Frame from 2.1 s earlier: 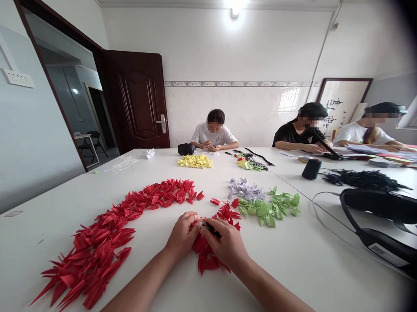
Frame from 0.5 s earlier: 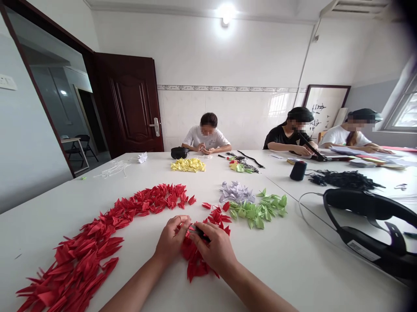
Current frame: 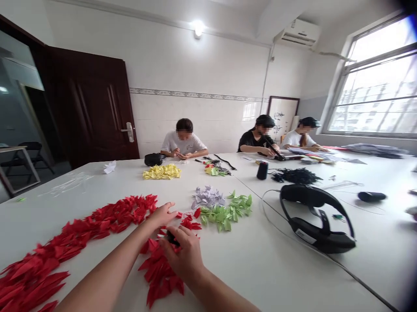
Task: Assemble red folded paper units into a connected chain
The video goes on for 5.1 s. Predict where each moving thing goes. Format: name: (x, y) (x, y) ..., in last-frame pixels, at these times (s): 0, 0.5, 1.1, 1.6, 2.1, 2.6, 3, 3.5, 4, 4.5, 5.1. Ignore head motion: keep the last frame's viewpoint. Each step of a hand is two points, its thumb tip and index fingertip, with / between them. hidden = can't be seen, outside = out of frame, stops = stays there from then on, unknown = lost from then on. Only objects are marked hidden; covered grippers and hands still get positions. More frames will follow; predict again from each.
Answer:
black thread snips: (171, 237) (169, 235) (172, 245) (169, 254) (168, 251) (166, 254) (170, 253) (168, 252) stops
red folded paper unit: (179, 215) (176, 209) (154, 246) (146, 254) (147, 250) (146, 251) (151, 249) stops
left hand: (177, 213)/(176, 207) (173, 213)/(173, 214) (148, 255)/(153, 253) (144, 258)/(153, 249) (147, 256)/(148, 245) (146, 257)/(149, 246) (146, 258)/(152, 245) stops
right hand: (162, 241)/(164, 230) (160, 241)/(163, 230) (164, 246)/(160, 239) (157, 256)/(152, 249) (153, 255)/(155, 251) (154, 256)/(152, 253) (156, 251)/(154, 261) (156, 251)/(166, 266) (156, 246)/(165, 267) (154, 250)/(165, 266) (157, 251)/(155, 257)

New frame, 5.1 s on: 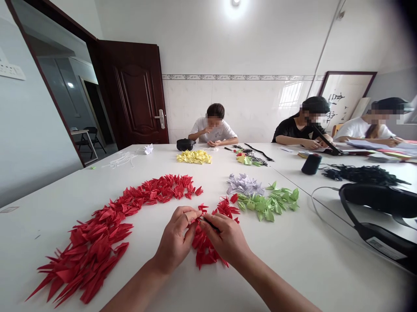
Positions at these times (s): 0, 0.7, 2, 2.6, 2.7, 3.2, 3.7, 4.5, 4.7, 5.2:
black thread snips: (211, 225) (240, 202) (230, 198) (207, 199) (204, 202) (199, 208) (199, 214) (198, 214) (200, 213) (197, 211)
red folded paper unit: (198, 219) (185, 209) hidden hidden hidden hidden hidden hidden hidden hidden
red folded paper unit: hidden hidden hidden (192, 204) (189, 207) (181, 206) (182, 211) (182, 212) (184, 210) (186, 208)
left hand: (192, 224)/(201, 214) (183, 215)/(184, 198) (187, 213)/(191, 213) (186, 211)/(186, 199) (189, 214)/(187, 200) (182, 208)/(178, 202) (184, 210)/(183, 204) (180, 204)/(182, 202) (183, 207)/(185, 201) (188, 211)/(188, 200)
right hand: (204, 221)/(201, 227) (229, 200)/(230, 200) (231, 202)/(233, 205) (195, 197)/(198, 204) (190, 202)/(193, 209) (192, 207)/(190, 205) (189, 212)/(184, 213) (188, 214)/(182, 214) (190, 211)/(186, 216) (193, 212)/(192, 213)

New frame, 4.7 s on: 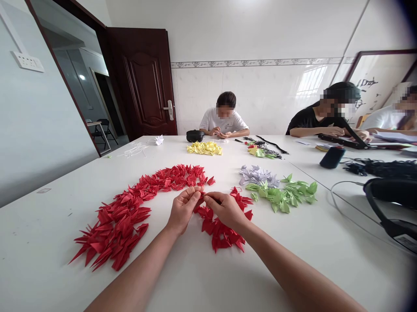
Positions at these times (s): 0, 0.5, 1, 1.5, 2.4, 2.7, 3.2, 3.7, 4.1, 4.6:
black thread snips: (215, 200) (211, 198) (211, 200) (218, 194) (212, 172) (206, 201) (216, 203) (211, 204) (214, 205) (215, 204)
red folded paper unit: (211, 181) (211, 181) (211, 181) (211, 181) (204, 181) (196, 198) (194, 194) (201, 199) stops
left hand: (199, 193)/(200, 188) (203, 197)/(203, 188) (201, 195)/(199, 188) (199, 194)/(200, 195) (196, 195)/(196, 186) (199, 200)/(201, 190) (195, 199)/(197, 199) (198, 204)/(202, 204) stops
right hand: (206, 198)/(202, 202) (208, 199)/(206, 200) (208, 200)/(206, 201) (213, 195)/(212, 195) (206, 178)/(207, 182) (201, 201)/(197, 198) (211, 204)/(208, 198) (208, 206)/(205, 196) (211, 206)/(207, 197) (212, 205)/(207, 201)

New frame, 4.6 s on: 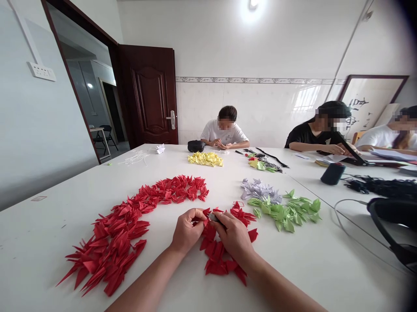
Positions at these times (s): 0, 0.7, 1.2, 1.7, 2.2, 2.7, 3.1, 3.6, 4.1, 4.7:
red folded paper unit: hidden hidden (183, 196) (178, 203) (198, 211) (199, 212) (199, 213) (202, 213) (204, 217) (201, 214)
left hand: (202, 222)/(206, 222) (201, 224)/(207, 222) (182, 205)/(184, 192) (184, 204)/(180, 196) (201, 215)/(198, 201) (200, 216)/(200, 203) (200, 216)/(199, 204) (202, 219)/(203, 205) stops

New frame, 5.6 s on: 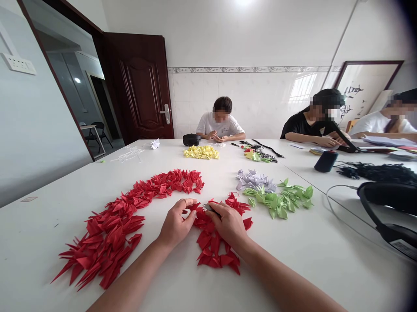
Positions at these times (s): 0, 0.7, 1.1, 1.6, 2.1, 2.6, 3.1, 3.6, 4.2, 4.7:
black thread snips: (211, 209) (211, 212) (211, 213) (210, 215) (211, 214) (208, 215) (207, 217) (205, 213) stops
red folded paper unit: hidden hidden (166, 199) (171, 199) (176, 199) (196, 209) (196, 208) (192, 206) (195, 207) (198, 209)
left hand: (195, 211)/(198, 203) (162, 201)/(163, 191) (162, 201)/(167, 196) unknown
right hand: (209, 210)/(206, 210) (209, 213)/(205, 212) (207, 214)/(205, 210) (207, 216)/(206, 213) (207, 216)/(205, 212) (212, 220)/(201, 205) (210, 222)/(199, 211) (201, 217)/(197, 203) (202, 215)/(198, 207) (204, 213)/(202, 216)

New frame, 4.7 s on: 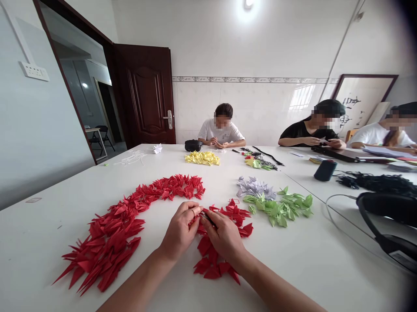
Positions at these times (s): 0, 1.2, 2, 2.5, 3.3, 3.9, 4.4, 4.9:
red folded paper unit: (199, 214) (189, 207) hidden hidden hidden hidden hidden hidden
red folded paper unit: hidden hidden hidden hidden (166, 192) (164, 195) (185, 204) (193, 211)
left hand: (198, 217)/(205, 208) (191, 212)/(191, 202) (172, 200)/(172, 192) (171, 196)/(172, 195) (173, 193)/(169, 192) (171, 196)/(166, 194) (186, 201)/(183, 196) (191, 205)/(190, 200)
right hand: (205, 218)/(203, 221) (206, 217)/(203, 218) (208, 216)/(204, 216) (207, 218)/(204, 214) (206, 218)/(207, 217) (206, 219)/(207, 218) (205, 218)/(203, 211) (202, 223)/(199, 216)

